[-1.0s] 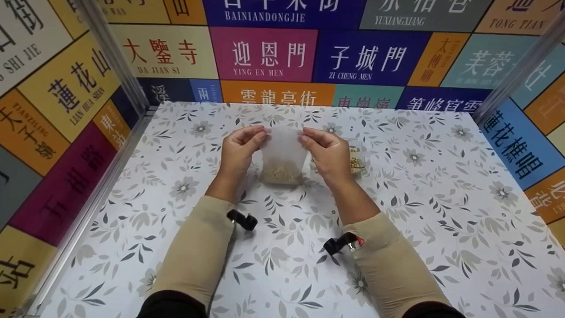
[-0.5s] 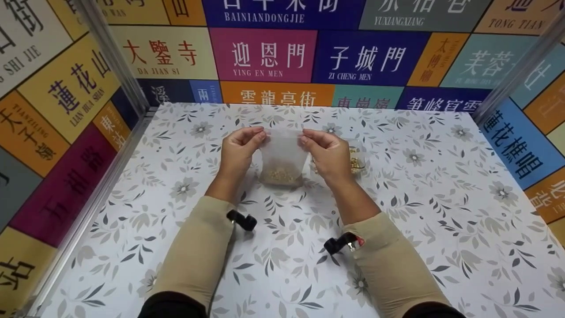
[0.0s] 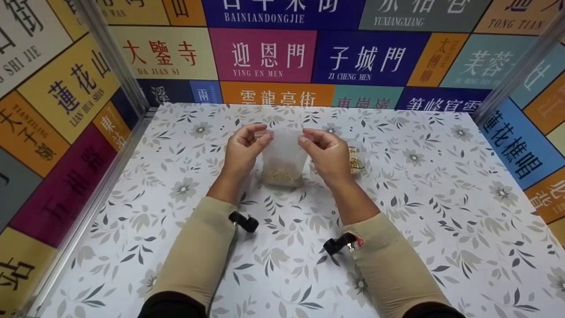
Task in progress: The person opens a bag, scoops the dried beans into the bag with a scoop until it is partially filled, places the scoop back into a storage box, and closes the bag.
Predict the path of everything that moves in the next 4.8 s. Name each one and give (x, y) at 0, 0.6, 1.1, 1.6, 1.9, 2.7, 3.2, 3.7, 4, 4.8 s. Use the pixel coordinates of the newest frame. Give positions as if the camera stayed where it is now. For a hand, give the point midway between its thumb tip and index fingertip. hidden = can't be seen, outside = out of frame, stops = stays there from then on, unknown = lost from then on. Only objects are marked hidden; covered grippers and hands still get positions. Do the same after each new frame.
left hand: (274, 128) (278, 131) (279, 132) (286, 134) (286, 135) (289, 136) (289, 137) (290, 138) (287, 134) (270, 128)
right hand: (307, 131) (305, 132) (304, 133) (301, 134) (299, 135) (296, 136) (296, 138) (296, 138) (299, 135) (317, 131)

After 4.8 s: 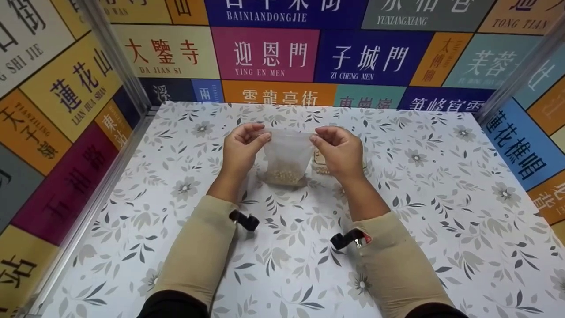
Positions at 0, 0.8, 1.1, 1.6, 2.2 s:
left hand: (272, 127) (271, 121) (267, 120) (264, 119) (263, 113)
right hand: (319, 131) (324, 122) (328, 120) (327, 122) (333, 119)

